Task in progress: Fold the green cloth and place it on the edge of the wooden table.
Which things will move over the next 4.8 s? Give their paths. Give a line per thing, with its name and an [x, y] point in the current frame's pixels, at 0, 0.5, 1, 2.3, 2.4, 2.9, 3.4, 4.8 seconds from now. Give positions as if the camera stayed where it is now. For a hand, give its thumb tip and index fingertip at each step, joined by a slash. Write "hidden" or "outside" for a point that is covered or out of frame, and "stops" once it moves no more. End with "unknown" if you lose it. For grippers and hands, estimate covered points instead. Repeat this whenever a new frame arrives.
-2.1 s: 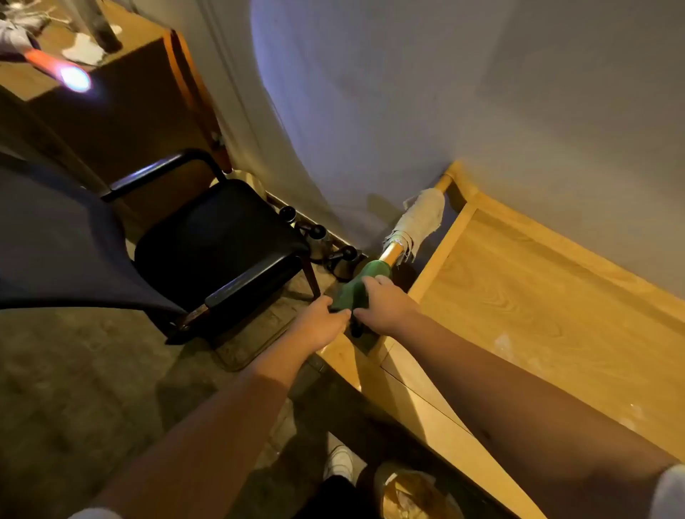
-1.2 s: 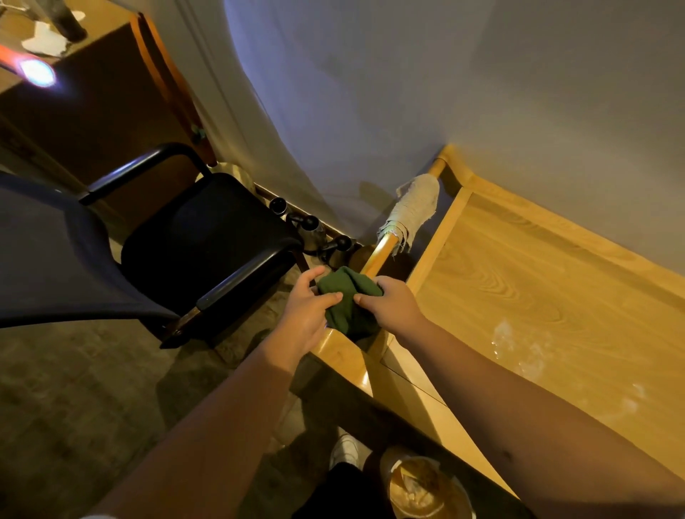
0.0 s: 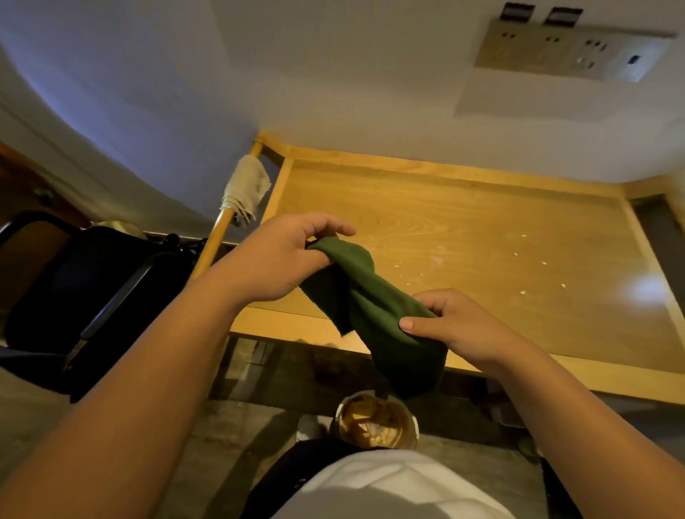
green cloth: [377, 312] [445, 363] [463, 360] [448, 394] [450, 400] [465, 380] [475, 355] [453, 342]
left hand: [332, 253]/[356, 237] [421, 321]/[459, 322] [449, 304]/[415, 285] [458, 385]/[467, 383] [455, 408]/[452, 375] [449, 374]/[449, 353] [465, 341]/[463, 338] [418, 418]/[410, 361]
right hand: [395, 318]/[396, 328] [479, 405]/[453, 352] [514, 357]/[480, 342] [502, 369]/[499, 333] [500, 379]/[490, 341] [493, 389]/[486, 349] [521, 353]/[509, 347] [461, 440]/[456, 372]

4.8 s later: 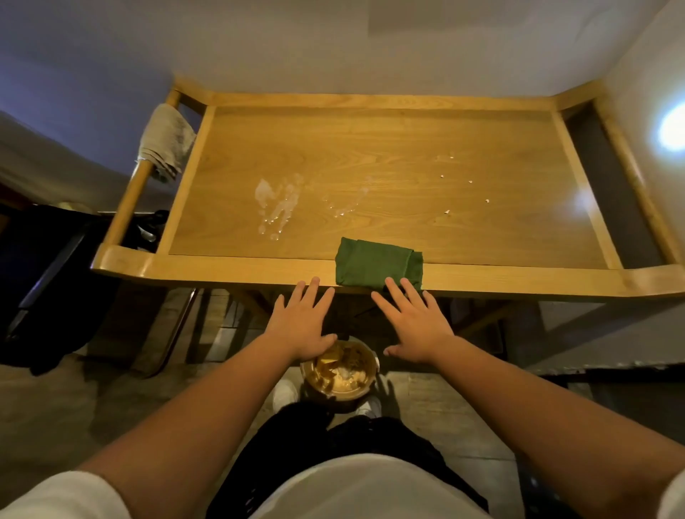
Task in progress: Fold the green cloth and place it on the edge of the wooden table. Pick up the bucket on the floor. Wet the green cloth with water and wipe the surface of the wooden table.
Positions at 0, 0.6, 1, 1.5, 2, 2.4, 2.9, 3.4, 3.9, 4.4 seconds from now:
white bucket with scraps: [340, 369] [340, 369] [340, 369] [340, 369] [340, 369] [339, 364] [341, 361] [339, 385] [353, 415] [353, 399]
left hand: [337, 333]/[330, 284] [295, 389]/[287, 331] [276, 425]/[276, 371] [301, 417]/[298, 374] [319, 407]/[311, 387] [320, 388]/[310, 372] [320, 386]/[316, 382] [321, 397]/[316, 400] [346, 448]/[340, 447] [334, 426]/[324, 424]
right hand: [382, 350]/[375, 289] [338, 406]/[355, 340] [329, 435]/[347, 379] [346, 419]/[359, 393] [354, 407]/[366, 393] [352, 391]/[370, 382] [359, 388]/[364, 388] [361, 404]/[367, 402] [386, 448]/[387, 446] [411, 381]/[435, 365]

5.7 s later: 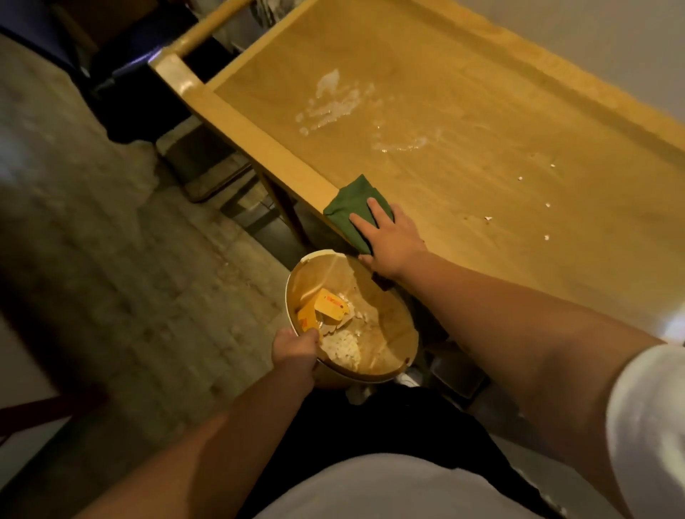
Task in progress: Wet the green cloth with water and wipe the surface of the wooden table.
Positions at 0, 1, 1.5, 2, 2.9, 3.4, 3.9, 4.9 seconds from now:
green cloth: [359, 212] [441, 279] [595, 234] [559, 241] [428, 300] [583, 205] [587, 196] [446, 247]
white bucket with scraps: [351, 318] [423, 347] [421, 343] [421, 336] [411, 335] [416, 330] [415, 327] [401, 315]
left hand: [317, 332]/[308, 334] [391, 359]/[385, 360] [391, 358]/[386, 350] [389, 345]/[384, 343] [385, 331]/[376, 334] [385, 331]/[382, 329] [383, 329]/[379, 328] [379, 318]/[369, 316]
right hand: [358, 257]/[352, 214] [456, 314]/[445, 285] [599, 259]/[622, 224] [544, 266]/[558, 236] [444, 328]/[427, 307] [597, 216]/[596, 201] [568, 221]/[592, 191] [454, 277]/[443, 246]

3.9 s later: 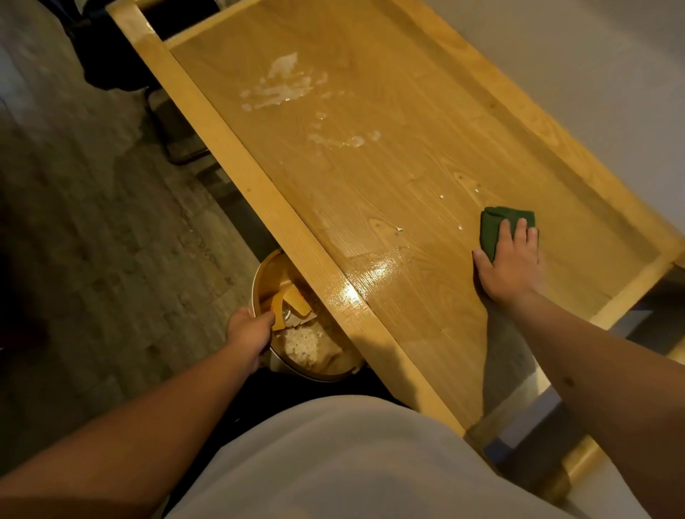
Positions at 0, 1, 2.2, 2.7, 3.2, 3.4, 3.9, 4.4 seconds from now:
green cloth: [504, 228] [352, 249] [389, 247] [518, 210] [474, 187] [447, 186] [360, 212] [297, 250]
white bucket with scraps: [302, 321] [296, 307] [294, 305] [294, 304] [295, 300] [294, 301] [294, 300] [285, 302]
left hand: [274, 317]/[268, 315] [274, 306]/[267, 302] [273, 307]/[266, 305] [279, 305]/[272, 301] [280, 300]/[274, 296] [279, 299]/[275, 297] [276, 298]/[264, 300] [270, 294]/[257, 296]
right hand: [476, 248]/[507, 223] [349, 280]/[350, 248] [397, 233]/[394, 226] [482, 216]/[523, 202] [447, 207]/[473, 180] [428, 209]/[444, 179] [349, 240]/[355, 210] [296, 277]/[291, 256]

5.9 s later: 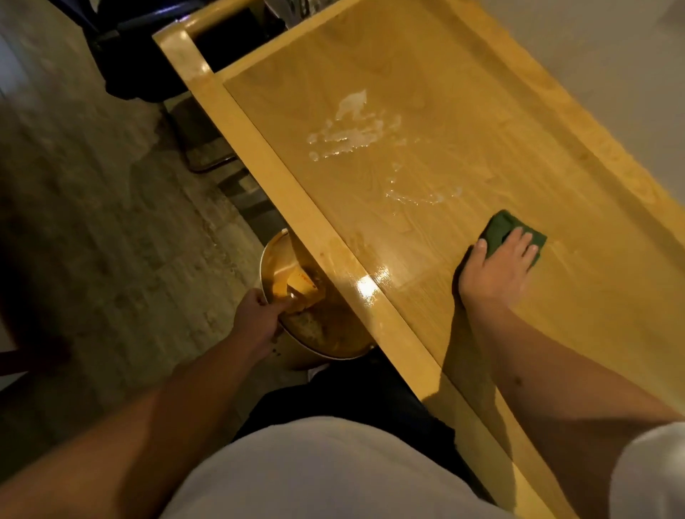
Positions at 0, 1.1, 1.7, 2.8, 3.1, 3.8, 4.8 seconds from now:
green cloth: [511, 235] [337, 208] [310, 266] [336, 260] [288, 289] [435, 152] [314, 151]
white bucket with scraps: [310, 302] [298, 287] [300, 305] [297, 306] [273, 301] [264, 255] [244, 237]
left hand: [291, 297]/[277, 298] [279, 287]/[264, 290] [275, 306]/[263, 302] [272, 310]/[261, 309] [251, 303]/[228, 309] [242, 256]/[230, 259] [221, 239]/[207, 245]
right hand: [486, 242]/[522, 232] [335, 236]/[331, 208] [324, 245]/[313, 242] [335, 287]/[327, 262] [294, 295]/[286, 283] [431, 166]/[446, 146] [311, 176]/[311, 147]

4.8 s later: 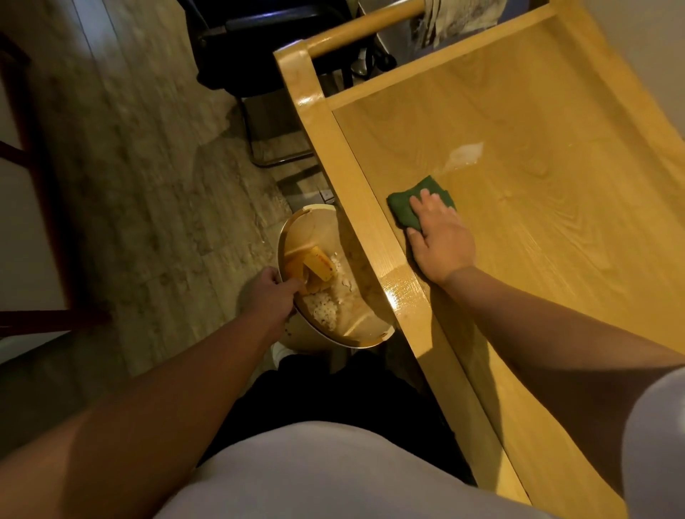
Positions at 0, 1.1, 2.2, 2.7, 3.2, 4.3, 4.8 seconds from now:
green cloth: [417, 203] [427, 216] [462, 151] [368, 196] [321, 253] [436, 175] [448, 104]
white bucket with scraps: [329, 281] [327, 283] [323, 268] [320, 266] [312, 269] [280, 209] [280, 204]
left hand: [306, 280]/[290, 281] [298, 282]/[288, 283] [296, 270]/[283, 267] [294, 268]/[281, 270] [286, 272]/[273, 274] [243, 211]/[237, 207] [246, 206]/[241, 201]
right hand: [409, 229]/[414, 197] [449, 197]/[444, 186] [459, 152]/[465, 129] [363, 211]/[362, 182] [329, 268]/[317, 259] [426, 180]/[445, 161] [432, 106]/[457, 89]

